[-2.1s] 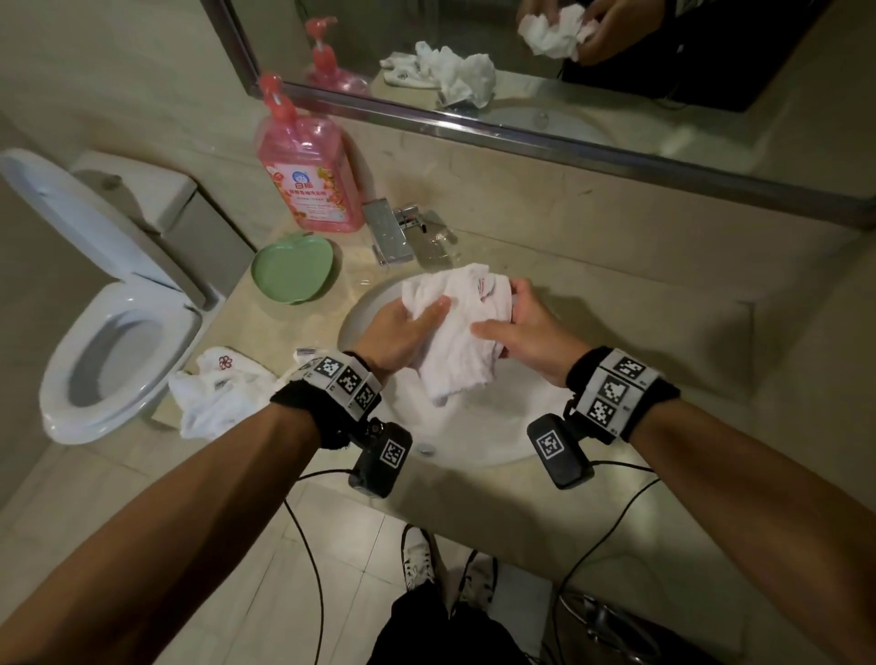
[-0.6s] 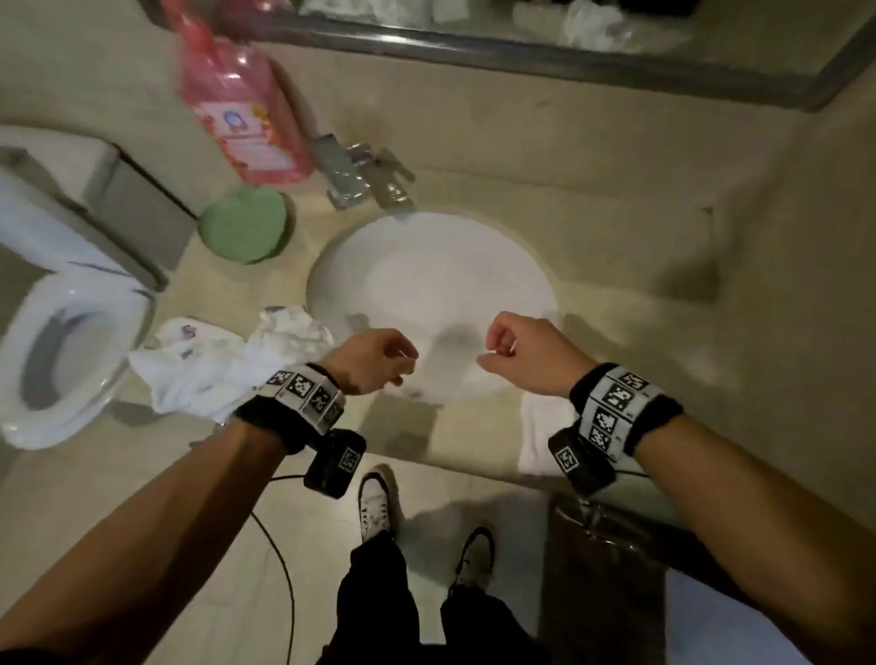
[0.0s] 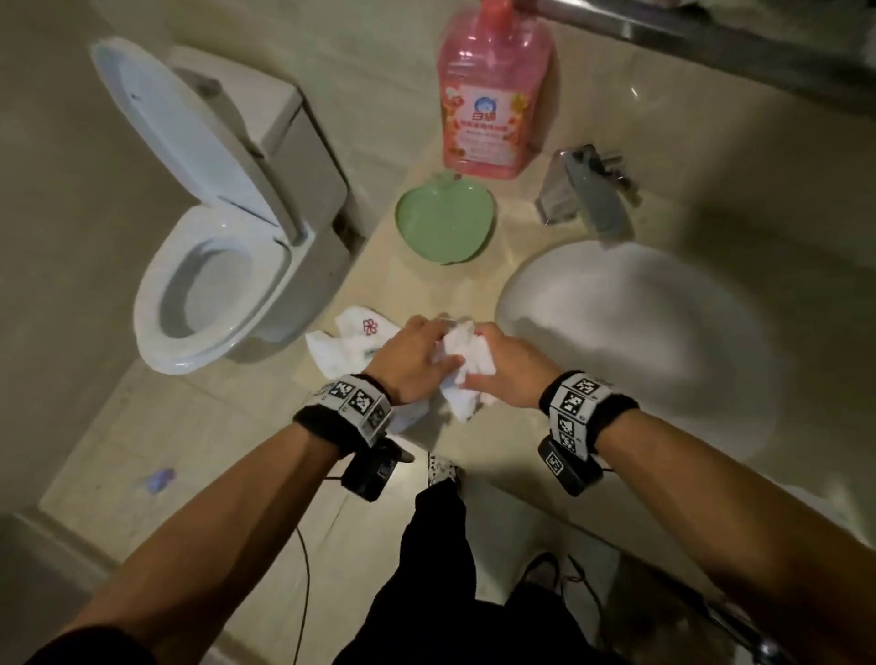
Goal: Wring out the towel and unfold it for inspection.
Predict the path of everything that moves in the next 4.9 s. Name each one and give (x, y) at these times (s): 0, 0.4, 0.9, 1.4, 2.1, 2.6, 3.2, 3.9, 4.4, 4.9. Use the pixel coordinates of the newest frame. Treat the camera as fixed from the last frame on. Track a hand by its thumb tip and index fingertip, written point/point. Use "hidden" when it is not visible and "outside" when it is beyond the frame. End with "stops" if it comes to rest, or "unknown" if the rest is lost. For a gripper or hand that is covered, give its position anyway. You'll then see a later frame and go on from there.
white hand towel with red flower emblem: (463, 365) (476, 288) (451, 237) (441, 227) (560, 243) (763, 262) (815, 213) (759, 194) (768, 143) (814, 166)
left hand: (458, 355)/(449, 337) (436, 232)/(492, 293) (448, 268)/(456, 288) (444, 251)/(452, 276) (536, 227)/(548, 233) (747, 190)/(785, 188) (774, 10)/(742, 81) outside/(804, 62) outside outside
right hand: (458, 381)/(475, 336) (465, 274)/(484, 258) (450, 218)/(476, 198) (439, 221)/(462, 202) (548, 292)/(578, 261) (740, 228)/(761, 138) outside/(856, 104) outside outside/(812, 50) outside

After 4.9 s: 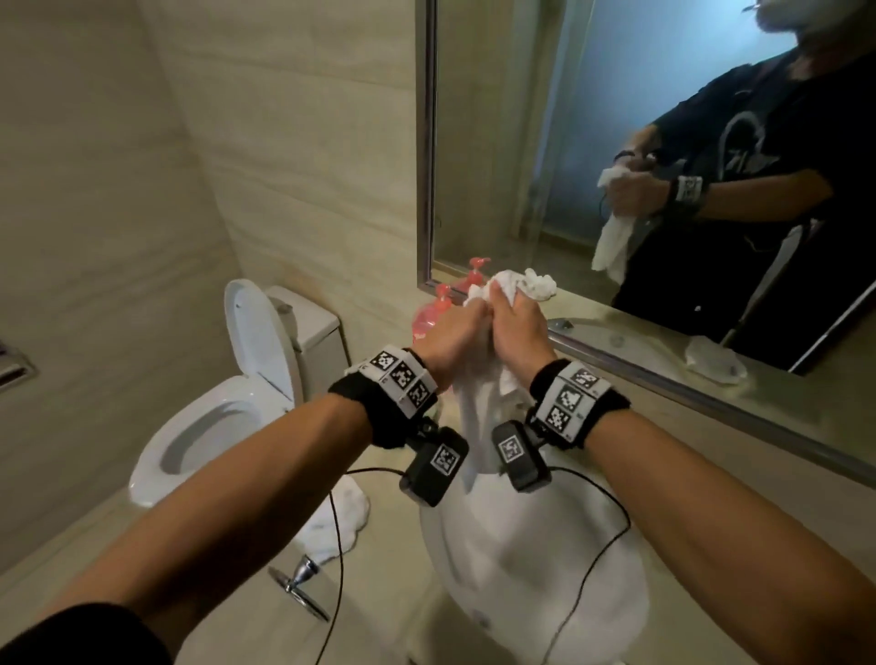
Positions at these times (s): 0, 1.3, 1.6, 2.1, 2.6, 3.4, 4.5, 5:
white hand towel with red flower emblem: (485, 377) (461, 380) (469, 365) (461, 354) (463, 385) (474, 339) (475, 400) (458, 404)
left hand: (486, 300)/(496, 319) (436, 379)/(428, 367) (426, 339)/(416, 356) (472, 321)/(481, 334) (414, 361)/(414, 362) (491, 335)/(490, 355) (451, 328)/(438, 356) (469, 313)/(473, 330)
right hand: (495, 277)/(478, 300) (461, 332)/(467, 325) (503, 345)/(506, 353) (467, 297)/(455, 334) (497, 398)/(513, 396) (484, 327)/(485, 345) (505, 331)/(512, 361) (472, 310)/(459, 340)

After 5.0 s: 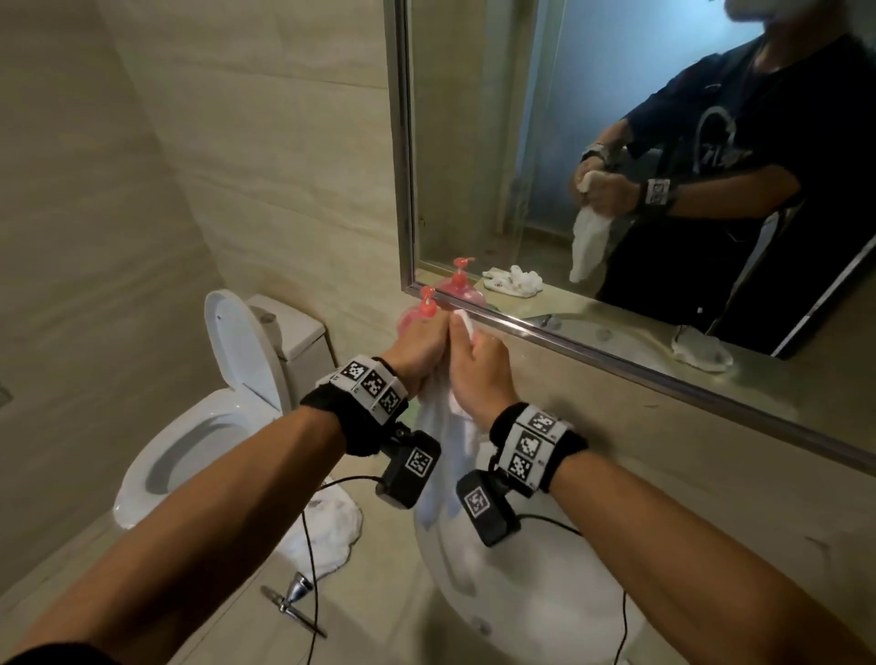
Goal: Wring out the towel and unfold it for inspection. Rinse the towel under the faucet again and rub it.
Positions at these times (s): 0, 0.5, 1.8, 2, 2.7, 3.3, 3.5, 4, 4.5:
white hand towel with red flower emblem: (446, 411) (453, 413) (451, 401) (456, 395) (444, 433) (456, 399) (463, 413) (467, 421) (496, 423)
left hand: (453, 317)/(458, 335) (412, 387)/(406, 384) (432, 354)/(422, 384) (454, 332)/(468, 366) (405, 418)/(395, 407) (450, 346)/(462, 373) (483, 375)/(480, 401) (437, 424)/(433, 426) (489, 398)/(497, 435)
right hand: (456, 315)/(445, 345) (474, 387)/(498, 380) (483, 363)/(481, 371) (453, 331)/(446, 349) (469, 430)/(496, 422) (455, 346)/(450, 361) (471, 355)/(469, 369) (501, 428)/(510, 432) (494, 411)/(491, 428)

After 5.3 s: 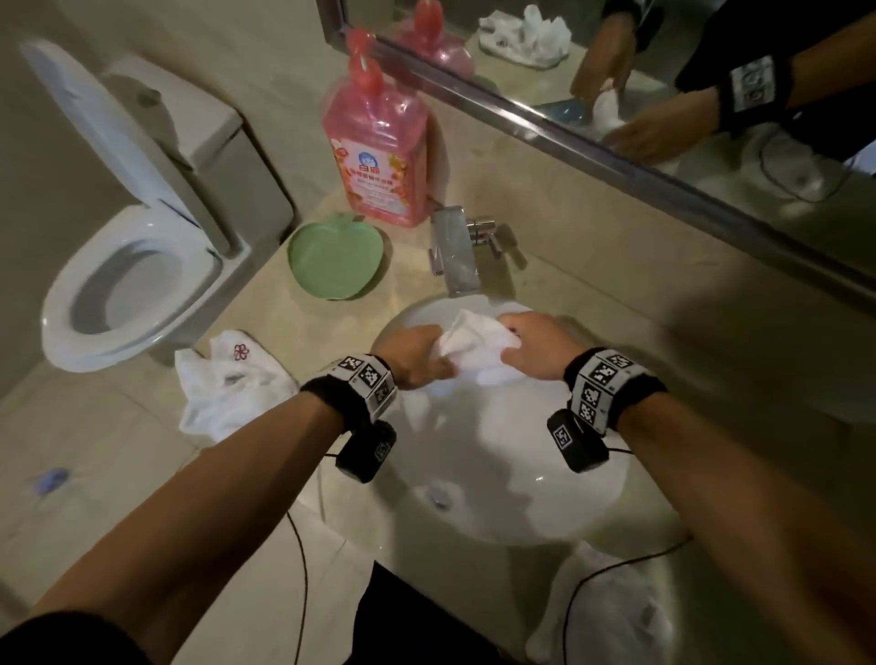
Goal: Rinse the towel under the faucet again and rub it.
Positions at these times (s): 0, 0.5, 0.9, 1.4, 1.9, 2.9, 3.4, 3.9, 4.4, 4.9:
white hand towel with red flower emblem: (476, 350) (468, 324) (480, 316) (433, 329) (476, 327) (475, 331) (447, 326) (480, 327) (441, 331) (475, 330)
left hand: (460, 364)/(434, 357) (469, 318)/(465, 331) (472, 297)/(483, 308) (422, 289)/(422, 306) (468, 305)/(475, 302) (460, 311)/(462, 321) (428, 306)/(433, 310) (456, 308)/(462, 309) (427, 302)/(436, 301) (468, 300)/(483, 297)
right hand: (506, 350)/(500, 340) (497, 279)/(482, 250) (507, 274)/(493, 250) (442, 303)/(439, 310) (487, 295)/(502, 313) (486, 299)/(488, 314) (461, 301)/(455, 303) (490, 296)/(486, 308) (439, 313)/(440, 310) (479, 313)/(478, 307)

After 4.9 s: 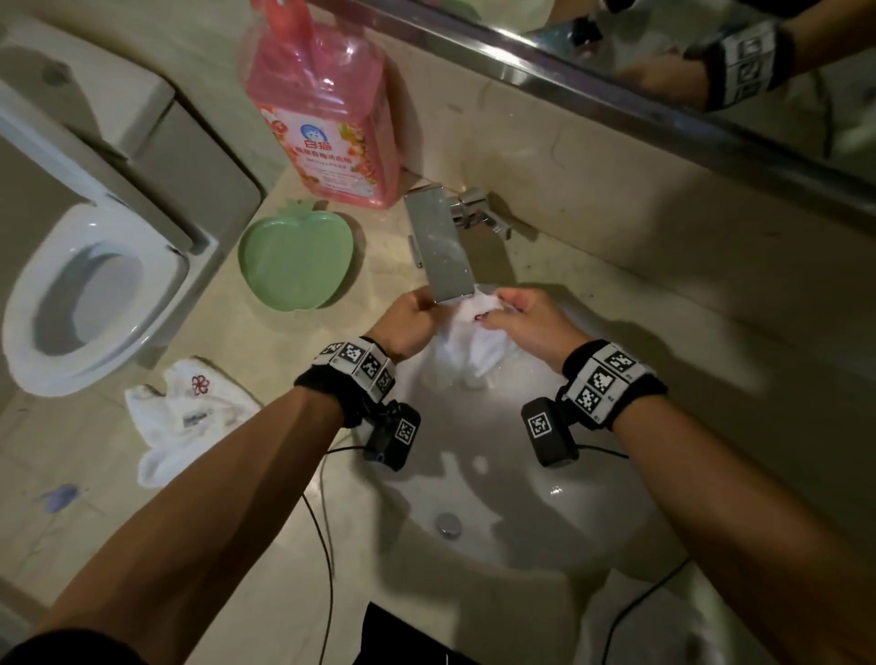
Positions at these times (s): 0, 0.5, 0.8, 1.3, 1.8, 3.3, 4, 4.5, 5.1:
white hand towel with red flower emblem: (472, 337) (451, 339) (467, 333) (451, 343) (469, 334) (473, 328) (479, 336) (459, 322) (470, 318)
left hand: (461, 301)/(479, 298) (424, 322)/(431, 334) (465, 298)/(476, 289) (440, 301)/(445, 305) (456, 304)/(464, 298) (440, 303)/(439, 328) (457, 294)/(469, 290) (420, 315)/(429, 326) (421, 283)/(425, 306)
right hand: (475, 316)/(474, 306) (458, 302)/(444, 289) (465, 313)/(478, 325) (429, 331)/(427, 315) (459, 311)/(453, 298) (477, 296)/(468, 292) (465, 322)/(472, 307) (469, 260)/(469, 270) (486, 286)/(485, 281)

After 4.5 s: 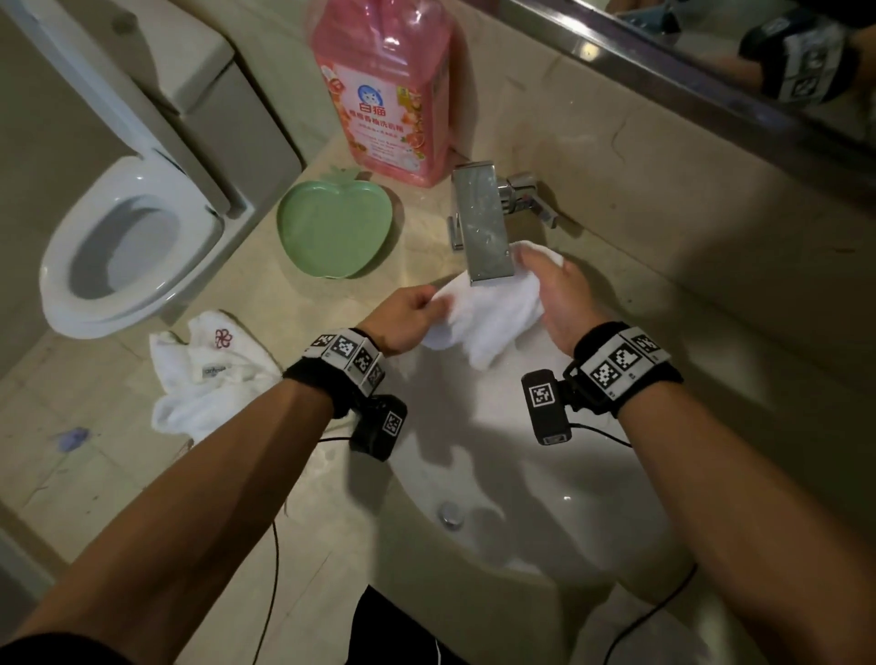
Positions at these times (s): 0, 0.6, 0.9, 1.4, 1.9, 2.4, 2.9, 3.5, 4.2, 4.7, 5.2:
white hand towel with red flower emblem: (490, 308) (502, 305) (475, 328) (503, 319) (476, 320) (510, 306) (475, 322) (509, 326) (476, 312) (511, 320) (500, 311)
left hand: (450, 297)/(458, 309) (456, 262)/(457, 287) (470, 291)/(466, 300) (491, 288)/(502, 277) (465, 277)/(455, 290) (470, 316)/(476, 320) (448, 288)/(456, 285) (514, 281)/(519, 279) (461, 283)/(454, 281) (508, 283)/(515, 288) (473, 293)/(465, 302)
right hand: (511, 243)/(506, 256) (523, 274)/(522, 270) (466, 316)/(461, 306) (491, 317)/(505, 315) (477, 304)/(472, 286) (520, 270)/(507, 266) (470, 293)/(468, 293) (508, 293)/(509, 298) (480, 280)/(467, 270) (498, 306)/(511, 307) (491, 281)/(496, 271)

